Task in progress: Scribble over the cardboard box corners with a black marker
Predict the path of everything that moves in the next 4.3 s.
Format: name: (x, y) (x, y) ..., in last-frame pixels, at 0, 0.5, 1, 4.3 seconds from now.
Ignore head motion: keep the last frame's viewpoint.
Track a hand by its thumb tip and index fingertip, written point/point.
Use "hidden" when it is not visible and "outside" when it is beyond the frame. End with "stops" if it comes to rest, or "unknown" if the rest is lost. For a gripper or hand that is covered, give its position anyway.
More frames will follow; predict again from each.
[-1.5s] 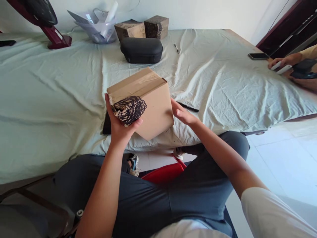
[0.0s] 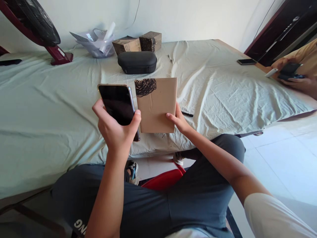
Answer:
black smartphone: (119, 109) (124, 109) (126, 109) (117, 125)
left hand: (137, 113)/(110, 101) (143, 114)/(115, 101) (144, 115)/(115, 98) (141, 120)/(144, 117)
right hand: (165, 114)/(170, 97) (164, 114)/(171, 95) (164, 114)/(171, 96) (174, 106)/(167, 100)

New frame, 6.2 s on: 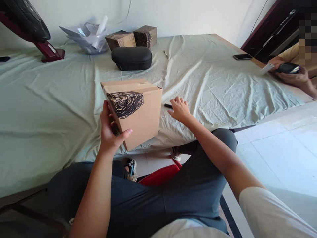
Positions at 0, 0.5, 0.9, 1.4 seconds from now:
cardboard box with scribbled corner: (134, 112) (135, 112) (135, 113) (142, 118)
black marker: (174, 108) (169, 106) (177, 105) (196, 82)
left hand: (133, 131)/(107, 101) (131, 129)/(106, 101) (131, 129)/(108, 101) (136, 128)/(120, 105)
right hand: (168, 109)/(168, 103) (166, 106)/(166, 106) (176, 109)/(171, 97) (184, 63)/(167, 75)

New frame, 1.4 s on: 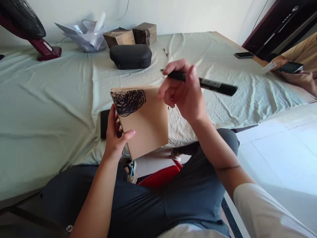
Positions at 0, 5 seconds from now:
cardboard box with scribbled corner: (142, 119) (144, 109)
black marker: (201, 82) (178, 102)
left hand: (135, 130)/(119, 105) (122, 123)/(104, 117)
right hand: (188, 60)/(168, 74) (160, 121)/(159, 93)

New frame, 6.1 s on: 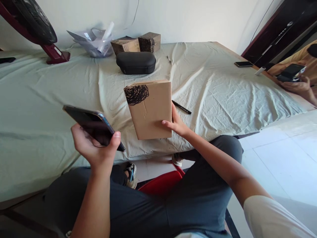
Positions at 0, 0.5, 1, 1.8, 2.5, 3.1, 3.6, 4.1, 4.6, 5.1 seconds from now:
cardboard box with scribbled corner: (150, 110) (149, 110) (151, 109) (156, 107) (158, 111) (152, 106) (147, 108) stops
black smartphone: (94, 127) (107, 129) (115, 124) (110, 128) (110, 128) (110, 128) (110, 128) (110, 128) (113, 124) (108, 128)
left hand: (119, 131)/(93, 125) (131, 135)/(104, 126) (125, 128)/(106, 119) (130, 121)/(136, 108) (115, 133)/(132, 111) (127, 124)/(130, 120) (142, 128)/(131, 115) (135, 129)/(132, 125) (122, 127)/(109, 124) unknown
right hand: (161, 123)/(166, 96) (159, 126)/(166, 97) (160, 122)/(168, 97) (174, 106)/(158, 110) (178, 107)/(170, 113) (173, 110)/(170, 105) (165, 124)/(168, 109) (160, 134)/(169, 95) (160, 133)/(170, 96) (162, 134)/(165, 99)

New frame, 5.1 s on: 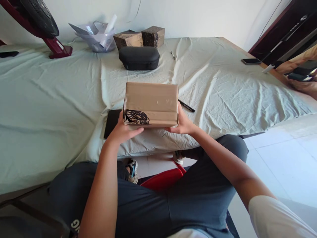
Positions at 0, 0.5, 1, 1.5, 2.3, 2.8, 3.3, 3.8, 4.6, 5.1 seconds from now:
cardboard box with scribbled corner: (151, 105) (144, 109) (142, 111) (145, 113) (126, 109) (70, 96) (98, 103) (145, 117) (155, 119) (153, 117)
black marker: (186, 106) (182, 105) (180, 106) (182, 105) (175, 104) (151, 114) (176, 107) (178, 107) (166, 124) (202, 100)
black marker cap: (181, 102) (175, 102) (174, 102) (176, 97) (154, 107) (141, 114) (174, 103) hidden hidden (177, 104)
right hand: (165, 132)/(169, 95) (179, 105)/(177, 102) (177, 105)/(176, 104) (175, 104)/(171, 101) (173, 103)/(171, 97) (150, 113)/(147, 111) (174, 105)/(172, 103) (162, 101)/(158, 95) (143, 119)/(142, 118) (184, 89)/(186, 91)

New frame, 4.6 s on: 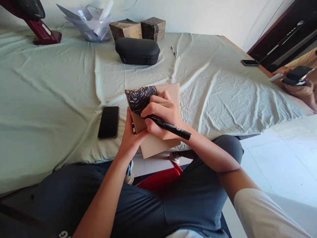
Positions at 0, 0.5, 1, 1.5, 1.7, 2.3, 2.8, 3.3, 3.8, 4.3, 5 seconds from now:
cardboard box with scribbled corner: (155, 119) (152, 117) (141, 110) (135, 107) (134, 107) (133, 108) (132, 107) (132, 107) (132, 107) (129, 107) (140, 110)
black marker: (167, 126) (206, 101) (191, 97) (188, 108) (183, 104) (176, 105) (186, 113) (182, 110) (178, 106) (190, 109) (188, 111)
black marker cap: hidden (177, 104) (177, 104) (177, 104) (177, 104) (177, 104) (177, 104) (176, 105) (174, 103) (182, 104) (179, 111)
left hand: (152, 128)/(136, 106) (148, 126)/(135, 106) (142, 125)/(125, 103) (138, 122)/(118, 101) (137, 122)/(118, 101) (135, 123)/(113, 102) (133, 123)/(113, 101) (135, 124)/(113, 101) (133, 124)/(108, 99) (131, 123)/(104, 98) (139, 126)/(122, 102)
right hand: (142, 120)/(141, 118) (188, 89)/(189, 91) (190, 90)/(186, 87) (187, 110)/(184, 108) (179, 107)/(178, 103) (174, 106)/(172, 105) (185, 112)/(182, 115) (179, 111)/(178, 107) (174, 105)/(175, 103) (178, 103)/(179, 109) (165, 126)/(154, 103)

